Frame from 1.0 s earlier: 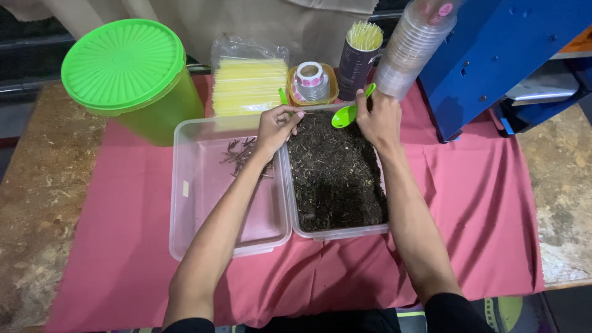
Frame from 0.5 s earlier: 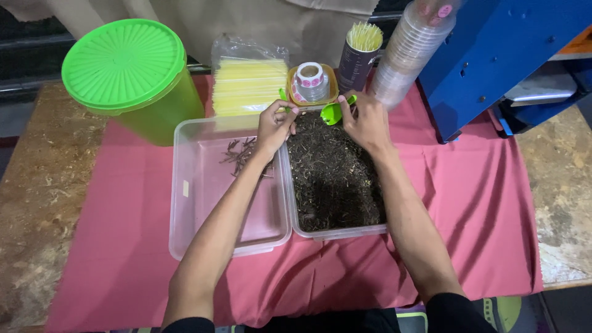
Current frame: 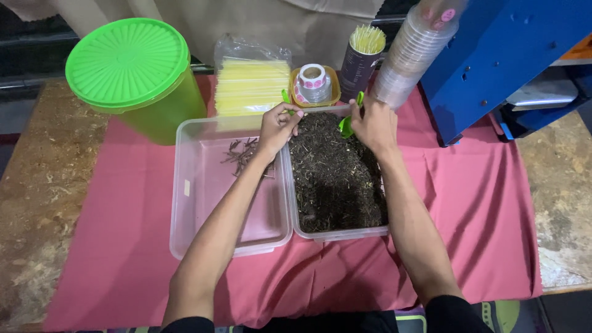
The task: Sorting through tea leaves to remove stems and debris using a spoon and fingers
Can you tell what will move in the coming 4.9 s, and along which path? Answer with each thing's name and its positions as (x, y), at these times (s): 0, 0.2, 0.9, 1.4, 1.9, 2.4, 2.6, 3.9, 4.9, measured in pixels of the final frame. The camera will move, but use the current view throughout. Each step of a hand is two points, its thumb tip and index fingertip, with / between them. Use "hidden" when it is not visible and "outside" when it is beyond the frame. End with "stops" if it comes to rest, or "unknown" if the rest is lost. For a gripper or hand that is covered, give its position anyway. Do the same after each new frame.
green plastic spoon: (351, 118) (342, 119) (337, 126) (346, 112) (349, 108) (344, 106) stops
left hand: (302, 113)/(301, 110) (303, 114)/(302, 111) (309, 119)/(310, 113) (298, 108)/(301, 117) (309, 122)/(310, 117) stops
right hand: (349, 104)/(359, 115) (344, 109)/(349, 118) (334, 120)/(332, 129) (355, 97)/(350, 105) (359, 95)/(352, 101) (353, 95)/(348, 101) (351, 96)/(346, 100) (347, 98)/(342, 97) (344, 100)/(340, 98)

